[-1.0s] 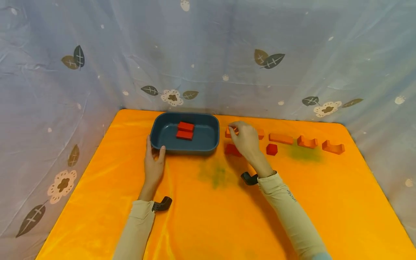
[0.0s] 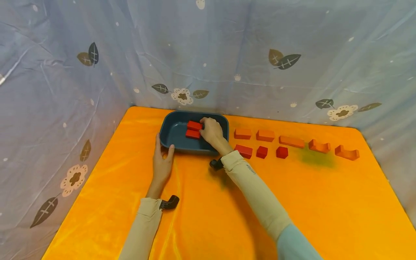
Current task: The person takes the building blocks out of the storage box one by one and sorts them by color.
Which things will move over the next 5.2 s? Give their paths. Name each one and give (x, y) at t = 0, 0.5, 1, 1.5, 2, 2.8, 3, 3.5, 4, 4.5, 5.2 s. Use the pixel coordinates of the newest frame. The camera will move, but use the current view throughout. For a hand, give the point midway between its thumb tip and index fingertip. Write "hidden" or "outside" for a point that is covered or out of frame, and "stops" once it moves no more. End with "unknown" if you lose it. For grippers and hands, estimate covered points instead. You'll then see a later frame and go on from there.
thick red rectangular block: (194, 126) (194, 126) (201, 129) (218, 127) (240, 127) (281, 137) (295, 141) (308, 154) stops
right hand: (201, 126) (198, 124) (203, 124) (224, 121) (247, 122) (290, 133) (305, 138) (316, 151) (316, 151) (317, 151) (298, 139)

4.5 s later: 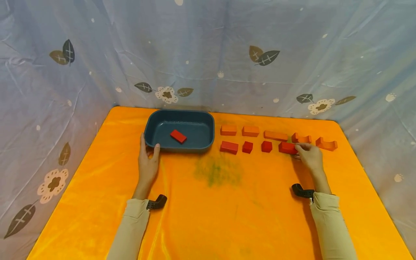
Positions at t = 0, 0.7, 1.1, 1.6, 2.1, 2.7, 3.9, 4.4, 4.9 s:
flat red rectangular block: (178, 136) (178, 136) (178, 136) (178, 136) (177, 136) (181, 134) (249, 127) (284, 136) (317, 152)
right hand: (298, 145) (281, 133) (237, 129) (188, 132) (179, 136) (182, 132) (253, 126) (290, 135) (324, 153)

